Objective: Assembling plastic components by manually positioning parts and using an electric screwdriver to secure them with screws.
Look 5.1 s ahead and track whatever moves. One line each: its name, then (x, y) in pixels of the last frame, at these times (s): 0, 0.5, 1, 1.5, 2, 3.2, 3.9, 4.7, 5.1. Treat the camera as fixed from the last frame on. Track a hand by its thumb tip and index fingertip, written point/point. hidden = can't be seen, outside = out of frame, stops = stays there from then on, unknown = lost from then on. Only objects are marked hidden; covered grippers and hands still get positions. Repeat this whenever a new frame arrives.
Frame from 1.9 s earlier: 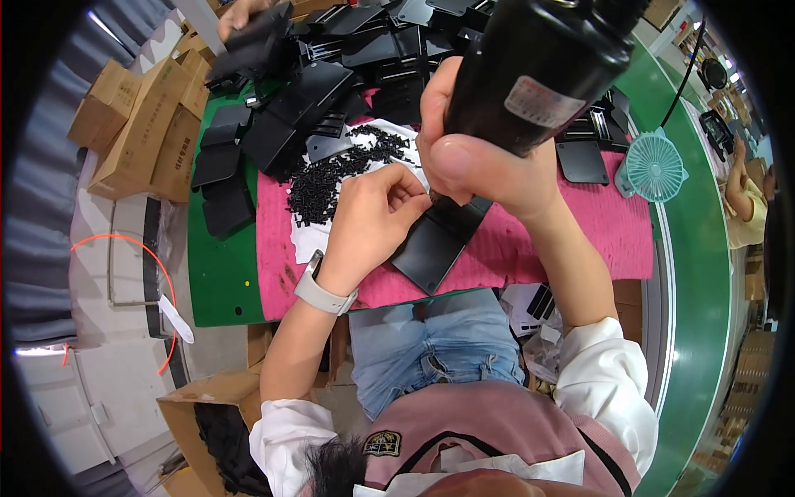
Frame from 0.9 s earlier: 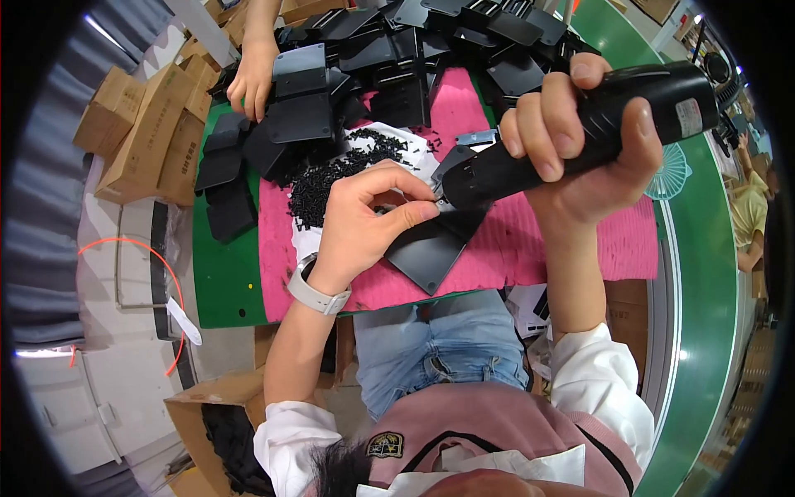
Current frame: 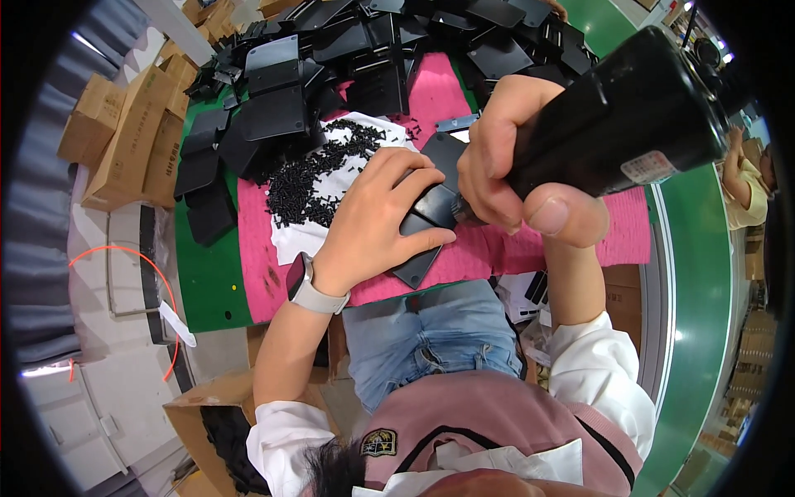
black electric screwdriver: (602, 130) (600, 163) (652, 248) (618, 288) (642, 286) (647, 299) (638, 148) (600, 110) (571, 95)
black hinged plastic stand: (431, 209) (430, 211) (162, 412) hidden hidden hidden hidden hidden hidden
black hinged plastic stand: (273, 87) (273, 87) (273, 87) (273, 87) (317, 68) (460, 218) (460, 218) (457, 219) (452, 222)
left hand: (449, 234)/(437, 179) (445, 231)/(436, 181) (156, 406)/(151, 418) (130, 297)/(120, 294) (328, 110)/(294, 77) (421, 135)/(418, 125) (447, 187)/(443, 185) (439, 182)/(426, 163) (439, 188)/(412, 180)
right hand: (546, 178)/(511, 124) (505, 238)/(496, 167) (700, 307)/(680, 232) (631, 348)/(616, 266) (641, 348)/(634, 276) (657, 371)/(632, 312) (723, 197)/(669, 100) (607, 112)/(534, 74) (486, 156)/(476, 113)

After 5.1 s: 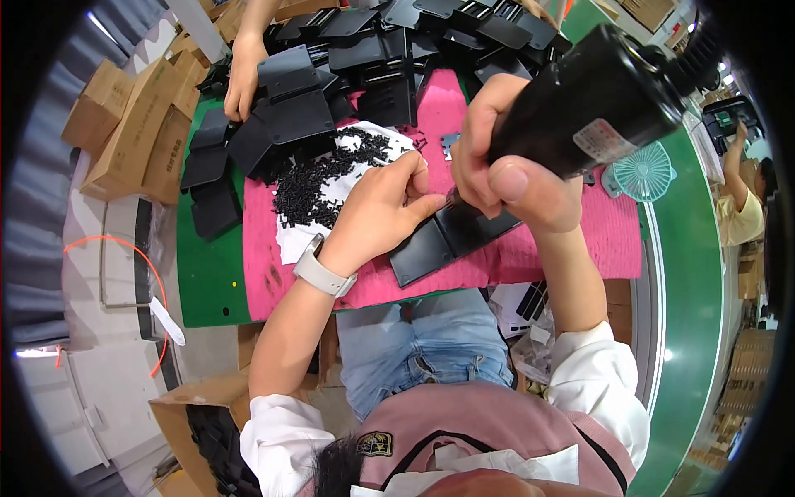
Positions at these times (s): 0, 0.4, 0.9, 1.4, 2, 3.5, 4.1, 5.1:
black electric screwdriver: (571, 118) (569, 127) (638, 151) (622, 145) (613, 153) (612, 205) (608, 213) (556, 158)
black hinged plastic stand: (455, 231) (450, 229) (473, 228) (473, 228) (473, 228) (452, 225) (449, 225) (469, 237)
left hand: (442, 199)/(416, 191) (439, 200)/(409, 196) (353, 154)/(346, 145) (345, 144)/(340, 147) (407, 166)/(405, 174) (459, 238)/(451, 195) (459, 237)/(452, 196) (454, 250)/(449, 217)
right hand: (496, 168)/(486, 130) (475, 186)/(475, 147) (627, 184)/(570, 131) (614, 178)/(561, 128) (670, 163)/(626, 111) (587, 266)/(549, 193) (564, 266)/(530, 205) (529, 181)/(555, 124)

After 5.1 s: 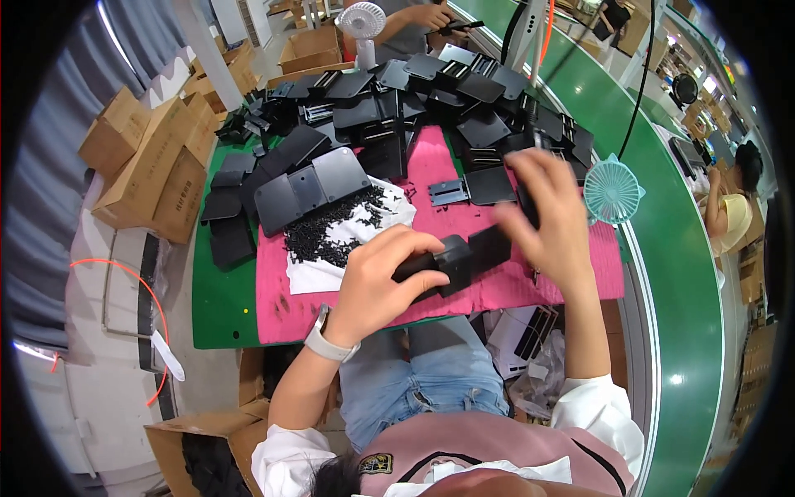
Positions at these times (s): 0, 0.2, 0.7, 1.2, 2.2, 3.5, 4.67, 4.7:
black electric screwdriver: (527, 193) (562, 206) (562, 206) (562, 206) (560, 205) (551, 174) (563, 177) (561, 175)
black hinged plastic stand: (452, 262) (428, 290) (322, 348) hidden hidden hidden hidden hidden
black hinged plastic stand: (311, 189) (311, 189) (311, 189) (312, 185) (438, 255) stops
left hand: (442, 278)/(437, 248) (420, 291)/(401, 256) (279, 336)/(270, 320) (174, 477)/(178, 477) (355, 202)/(347, 198) (415, 249)/(409, 238) (425, 251)/(412, 253) (425, 251)/(412, 253)
right hand: (505, 216)/(525, 163) (450, 314)/(440, 265) (406, 327)/(377, 327) (337, 195)/(309, 154) (560, 189)/(569, 172) (644, 165)/(564, 111) (529, 204)/(508, 179) (523, 206)/(504, 180)

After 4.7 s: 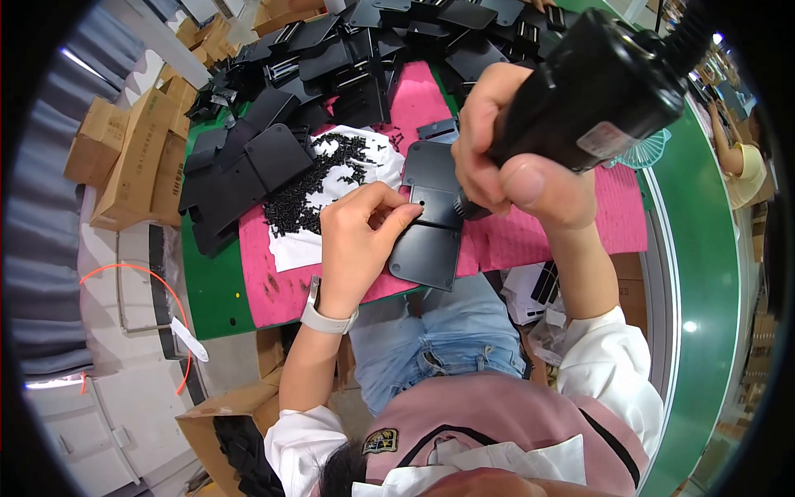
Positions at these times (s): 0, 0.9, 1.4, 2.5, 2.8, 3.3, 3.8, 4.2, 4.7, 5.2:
black electric screwdriver: (571, 109) (598, 121) (498, 128) (173, 186) (112, 225) (127, 196) (241, 126) (213, 153) (407, 137) (500, 123)
black hinged plastic stand: (431, 214) (427, 215) (427, 215) (436, 216) (436, 216) (435, 218) (434, 220) (433, 223) (438, 205) (172, 412)
left hand: (414, 207)/(399, 210) (405, 195)/(389, 204) (395, 202)/(394, 211) (415, 202)/(404, 176) (414, 204)/(404, 179) (413, 204)/(402, 182) (410, 204)/(399, 183) (409, 206)/(400, 186) (419, 200)/(407, 180) (169, 430)/(166, 426)
right hand: (517, 155)/(490, 118) (669, 134)/(575, 76) (653, 116)/(569, 72) (432, 101)/(410, 90) (438, 140)/(402, 110) (420, 127)/(398, 107) (341, 125)/(337, 114) (362, 145)/(361, 125) (590, 129)/(498, 67) (496, 107)/(499, 92)

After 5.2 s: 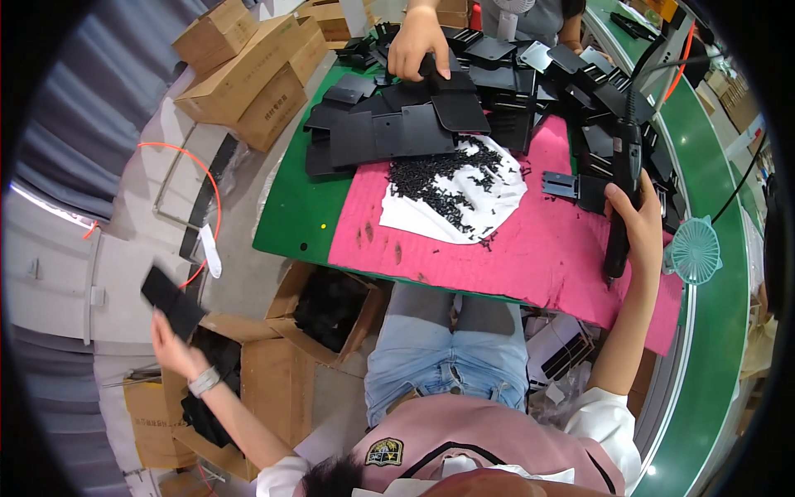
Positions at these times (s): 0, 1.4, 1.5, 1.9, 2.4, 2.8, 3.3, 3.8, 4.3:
black electric screwdriver: (622, 199) (618, 196) (619, 198) (631, 202) (657, 214) (685, 323) (670, 311) (687, 273) (672, 210)
black hinged plastic stand: (389, 134) (386, 135) (491, 217) (558, 272) (555, 272) (555, 272) (555, 272) (555, 272) (555, 279)
left hand: (160, 316)/(158, 311) (392, 179)/(372, 136) (468, 251)/(467, 199) (546, 307)/(555, 263) (436, 249)/(433, 245) (522, 305)/(524, 290) (532, 323)/(537, 308) (555, 283)/(547, 246) (549, 255)/(539, 240)
right hand: (610, 186)/(615, 176) (606, 184)/(608, 181) (607, 183)/(609, 182) (624, 183)/(624, 183) (654, 192)/(645, 180) (721, 382)/(750, 276) (710, 352)/(715, 285) (717, 294)/(710, 225) (627, 219)/(626, 177)

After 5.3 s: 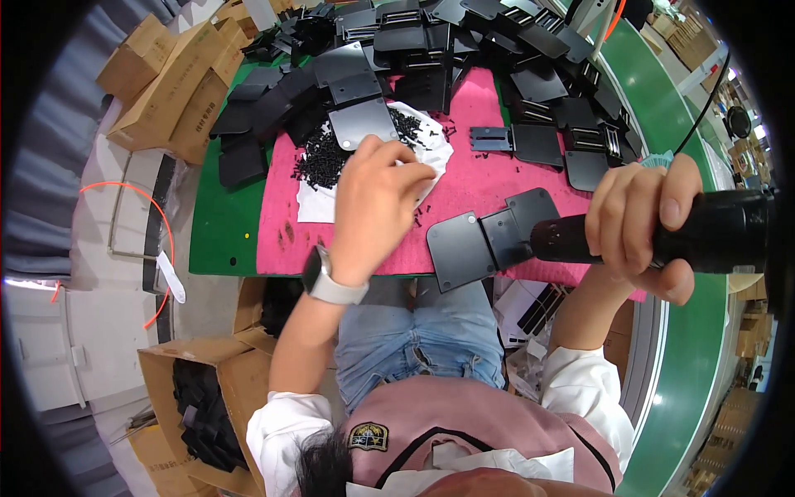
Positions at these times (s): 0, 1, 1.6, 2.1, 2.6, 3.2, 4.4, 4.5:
black electric screwdriver: (658, 236) (633, 227) (653, 239) (635, 263) (617, 266) (651, 287) (637, 316) (635, 327)
black hinged plastic stand: (497, 239) (497, 239) (506, 235) (505, 238) (500, 235) (158, 294) hidden hidden
black hinged plastic stand: hidden hidden hidden hidden (360, 77) (360, 77) (501, 154) (511, 190)
left hand: (429, 184)/(425, 177) (471, 246)/(476, 234) (509, 281)/(502, 204) (498, 271)/(496, 214) (495, 266)/(490, 211) (190, 309)/(160, 314) (483, 190)/(483, 117) (489, 224)/(506, 160)
right hand: (656, 302)/(679, 212) (705, 269)/(691, 185) (673, 277)/(659, 194) (569, 307)/(592, 228) (556, 324)/(578, 259) (684, 335)/(697, 274) (624, 369)/(640, 314) (623, 384)/(636, 336)

